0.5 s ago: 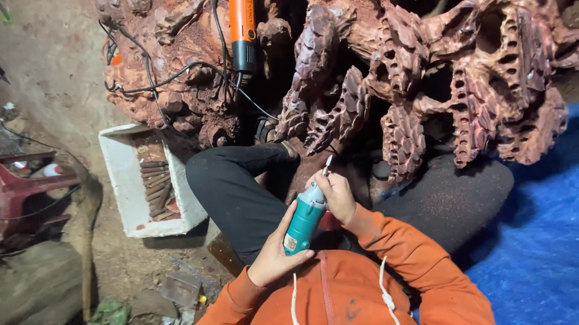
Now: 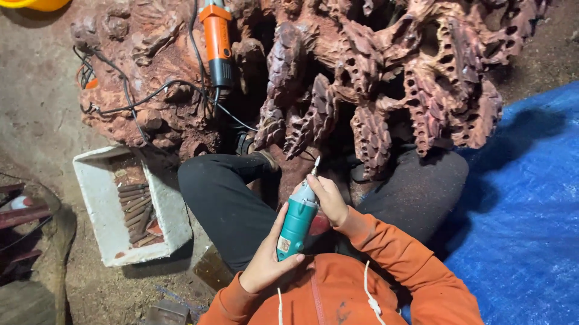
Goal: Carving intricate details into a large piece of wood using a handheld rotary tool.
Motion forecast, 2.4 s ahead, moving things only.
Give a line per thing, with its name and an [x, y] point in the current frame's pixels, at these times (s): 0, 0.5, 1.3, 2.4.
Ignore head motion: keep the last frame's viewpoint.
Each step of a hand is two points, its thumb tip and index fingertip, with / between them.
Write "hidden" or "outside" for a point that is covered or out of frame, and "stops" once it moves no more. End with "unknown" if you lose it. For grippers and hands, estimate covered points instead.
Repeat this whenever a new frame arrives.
teal handheld rotary tool: [298, 219] [301, 222] [315, 206] [306, 198]
left hand: [302, 259]/[288, 205] [302, 255]/[300, 200] [312, 239]/[317, 234] [303, 218]/[304, 216]
right hand: [310, 178]/[298, 193] [329, 178]/[312, 189] [326, 151]/[308, 172] [319, 138]/[303, 153]

